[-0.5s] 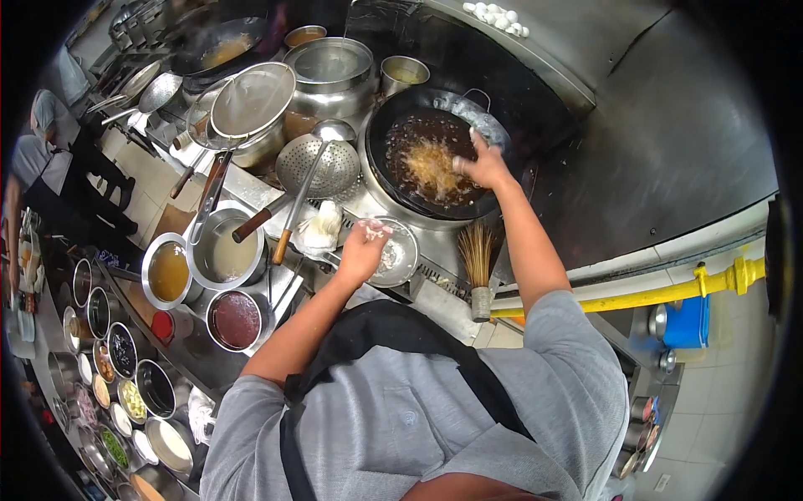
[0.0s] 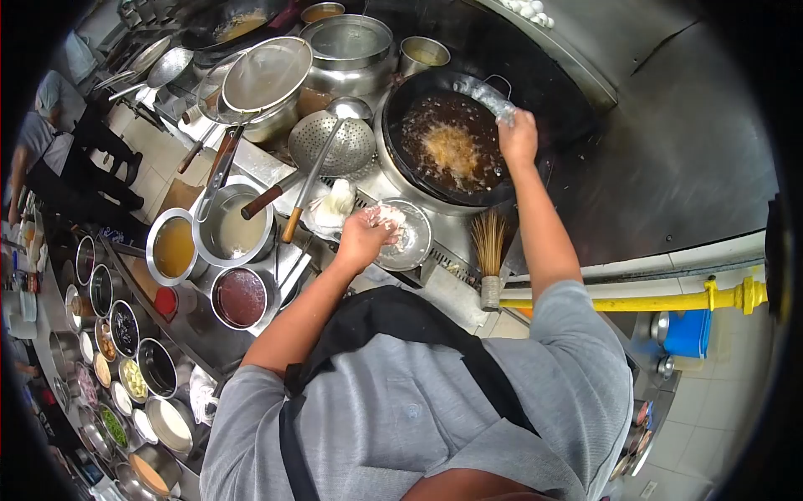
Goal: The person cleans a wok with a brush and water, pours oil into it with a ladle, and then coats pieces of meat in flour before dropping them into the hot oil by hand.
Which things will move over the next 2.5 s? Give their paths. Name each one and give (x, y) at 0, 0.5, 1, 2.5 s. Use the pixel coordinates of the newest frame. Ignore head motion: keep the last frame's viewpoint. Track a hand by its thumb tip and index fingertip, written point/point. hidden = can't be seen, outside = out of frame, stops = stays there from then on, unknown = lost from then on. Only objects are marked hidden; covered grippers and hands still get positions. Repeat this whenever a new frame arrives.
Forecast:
small steel bowl: (397, 235) (397, 235) (397, 235) (399, 266)
flour-coated meat pieces: (386, 220) (432, 206) (418, 195) hidden
left hand: (393, 221)/(393, 212) (414, 210)/(415, 218) (383, 178)/(418, 191) (362, 268)/(359, 275)
right hand: (501, 120)/(508, 112) (436, 212)/(431, 201) (426, 202)/(425, 184) (542, 383)/(543, 382)

